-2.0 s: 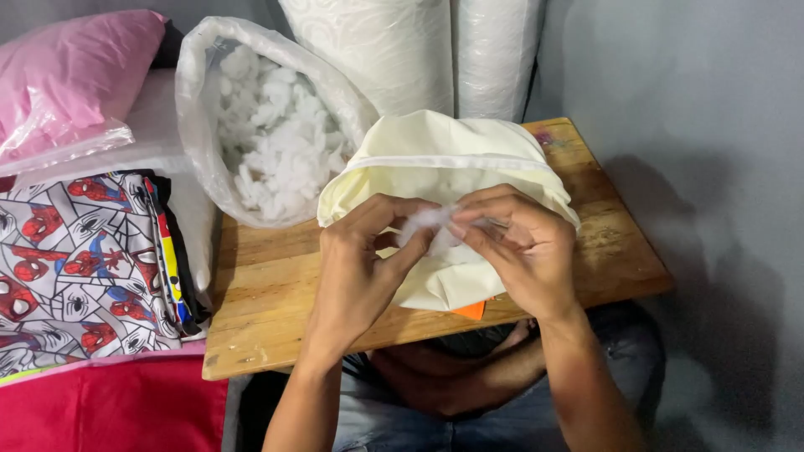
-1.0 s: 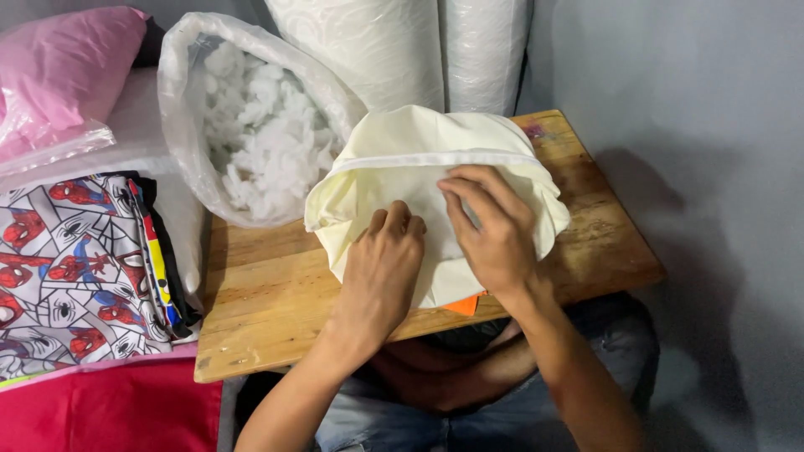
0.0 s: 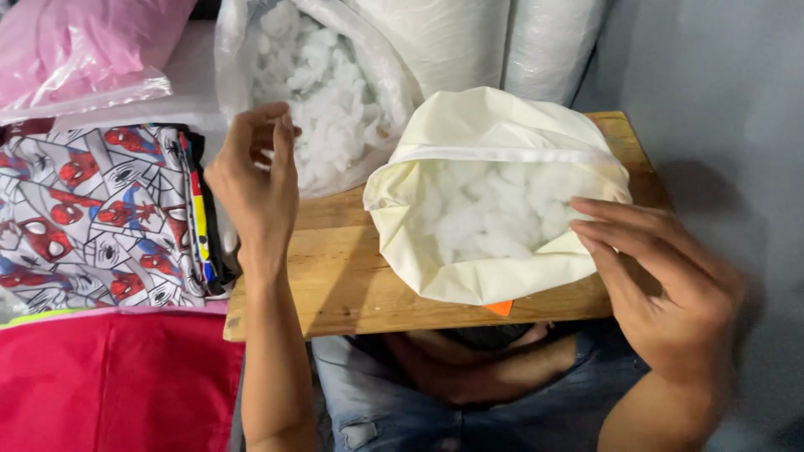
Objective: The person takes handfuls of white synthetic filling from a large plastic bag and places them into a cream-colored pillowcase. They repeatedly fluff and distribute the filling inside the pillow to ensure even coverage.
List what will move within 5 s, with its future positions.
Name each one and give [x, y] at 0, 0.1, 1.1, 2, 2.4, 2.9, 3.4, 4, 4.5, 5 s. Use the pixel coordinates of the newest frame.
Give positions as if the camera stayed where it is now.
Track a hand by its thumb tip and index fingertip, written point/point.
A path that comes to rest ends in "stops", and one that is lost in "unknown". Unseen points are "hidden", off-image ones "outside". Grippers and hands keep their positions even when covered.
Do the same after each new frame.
handful of white filling: hidden hidden hidden hidden [312, 138] [280, 131] [273, 135] [258, 197] [477, 183] [434, 167]
left hand: [281, 117]/[284, 110] [279, 123]/[283, 107] [275, 133]/[280, 139] [319, 172]/[315, 152] [311, 169]/[307, 149] [274, 136]/[266, 125] [268, 150]/[259, 130] [272, 186]/[281, 162] [525, 246]/[528, 77] [507, 188]/[458, 146]
right hand: [584, 232]/[580, 228] [586, 237]/[586, 236] [531, 247]/[536, 249] [291, 261]/[272, 238] [330, 175]/[318, 148] [327, 170]/[326, 136] [295, 124]/[313, 93] [301, 192]/[286, 159] [519, 181]/[539, 169] [547, 199]/[555, 181]

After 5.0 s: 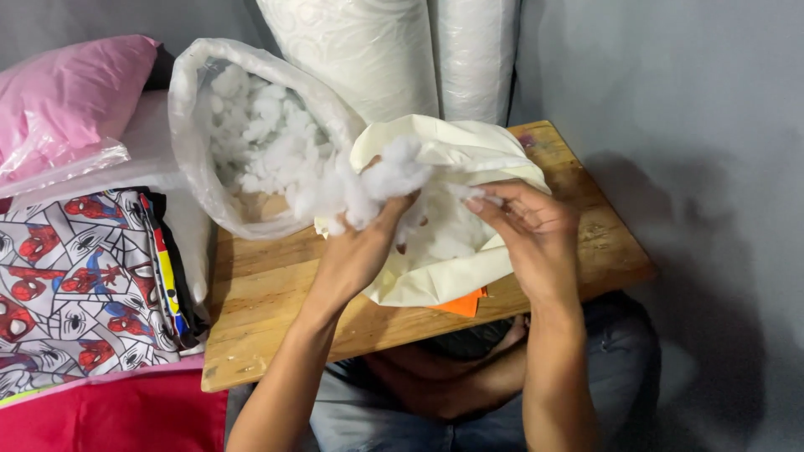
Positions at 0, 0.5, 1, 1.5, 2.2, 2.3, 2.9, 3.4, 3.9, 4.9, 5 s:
handful of white filling: [364, 188] [353, 220] [382, 204] [392, 203] [393, 207] [390, 206] [312, 223] [281, 233] [347, 224] [383, 217] [378, 215]
left hand: [422, 196]/[386, 169] [389, 223]/[366, 200] [429, 215]/[399, 192] [422, 206]/[442, 258] [438, 211]/[424, 209] [438, 212]/[424, 209] [414, 221]/[408, 216] [399, 227]/[399, 220] [403, 216]/[403, 209] [434, 208]/[424, 212] [435, 213]/[418, 207]
right hand: [468, 202]/[472, 187] [471, 216]/[460, 186] [476, 224]/[464, 228] [442, 236]/[455, 203] [433, 249]/[457, 189] [450, 222]/[447, 207] [508, 199]/[513, 190] [431, 204]/[422, 197] [469, 220]/[468, 179] [442, 240]/[445, 210] [445, 233]/[445, 220]

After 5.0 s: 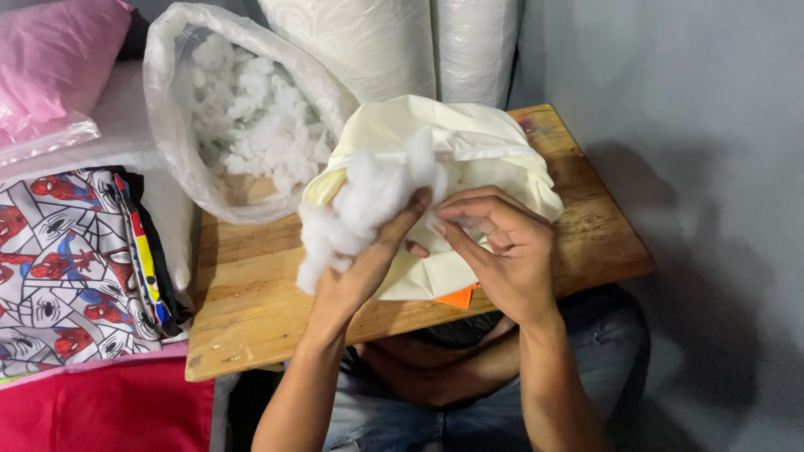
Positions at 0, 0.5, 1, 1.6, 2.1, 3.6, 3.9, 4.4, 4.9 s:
handful of white filling: [367, 203] [314, 214] [303, 225] [355, 214] [346, 212] [351, 218] [305, 219] [267, 233] [284, 219]
left hand: [428, 204]/[410, 195] [382, 188]/[379, 213] [369, 178]/[377, 232] [420, 200]/[414, 226] [403, 189]/[411, 178] [429, 221]/[418, 251] [402, 201]/[401, 226] [356, 187]/[363, 192] [350, 189]/[378, 204]
right hand: [438, 225]/[438, 211] [467, 231]/[461, 220] [467, 168]/[464, 164] [453, 220]/[473, 156] [474, 197]/[484, 184] [476, 201]/[484, 187] [491, 181]/[507, 173] [444, 169]/[443, 165] [458, 184]/[449, 171]

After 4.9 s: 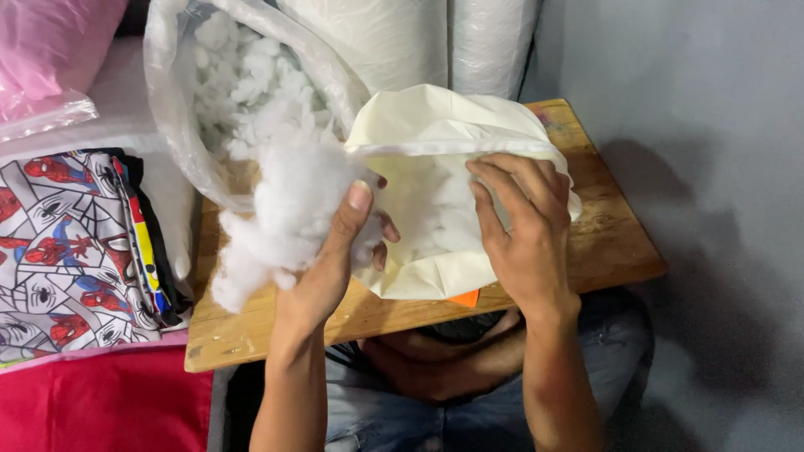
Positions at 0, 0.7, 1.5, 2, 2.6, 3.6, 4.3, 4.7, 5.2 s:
handful of white filling: [295, 213] [401, 194] [400, 197] [386, 194] [377, 191] [407, 193] [294, 232] [293, 232] [331, 206]
left hand: [367, 184]/[392, 199] [437, 194]/[451, 226] [438, 208]/[440, 212] [433, 201]/[417, 204] [418, 179]/[414, 188] [449, 189]/[443, 223] [363, 223]/[335, 216] [364, 220]/[334, 207] [379, 190]/[372, 176]
right hand: [478, 181]/[469, 167] [484, 190]/[491, 147] [463, 204]/[475, 168] [511, 171]/[520, 155] [495, 217]/[480, 211] [447, 222]/[470, 150] [561, 182]/[603, 165] [452, 227]/[446, 219] [458, 226]/[436, 215]

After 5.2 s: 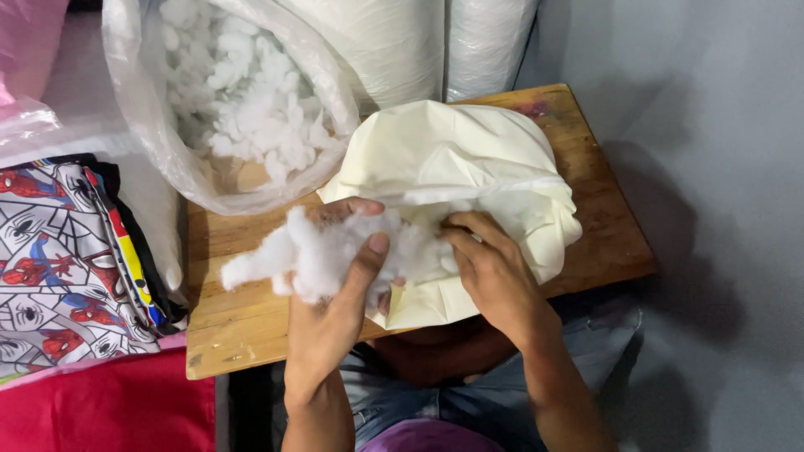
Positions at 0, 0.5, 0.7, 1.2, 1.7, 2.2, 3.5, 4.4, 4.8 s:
handful of white filling: [333, 251] [385, 262] [378, 257] [369, 258] [332, 275] [361, 250] [376, 262] [379, 273] [382, 275]
left hand: [383, 236]/[374, 214] [435, 252]/[429, 220] [439, 252]/[435, 232] [441, 249]/[439, 216] [415, 246]/[417, 232] [418, 235]/[430, 206] [450, 243]/[429, 214] [401, 241]/[410, 218] [442, 243]/[432, 223]
right hand: [459, 246]/[437, 235] [435, 276]/[458, 222] [441, 278]/[457, 218] [491, 226]/[502, 214] [479, 237]/[462, 219] [496, 239]/[476, 231] [518, 230]/[509, 215] [473, 208]/[474, 188] [471, 257]/[476, 227]

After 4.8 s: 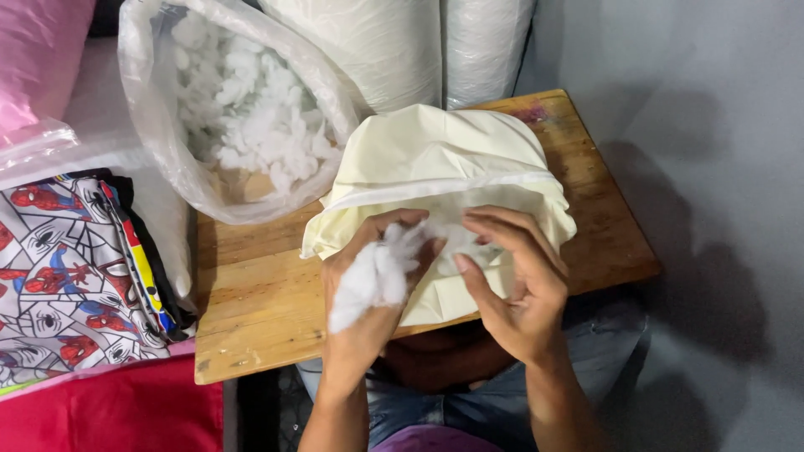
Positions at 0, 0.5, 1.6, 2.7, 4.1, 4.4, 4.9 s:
handful of white filling: [377, 272] [286, 317] [330, 271] [276, 294] [360, 251] [357, 247] [405, 250]
left hand: [434, 240]/[424, 222] [357, 249]/[348, 244] [401, 241]/[412, 225] [338, 279]/[354, 239] [381, 250]/[373, 236] [378, 245]/[372, 231] [424, 258]/[413, 279]
right hand: [460, 253]/[464, 223] [438, 209]/[436, 204] [461, 246]/[467, 236] [429, 233]/[418, 224] [462, 236]/[480, 244] [421, 222]/[418, 213] [434, 270]/[447, 224]

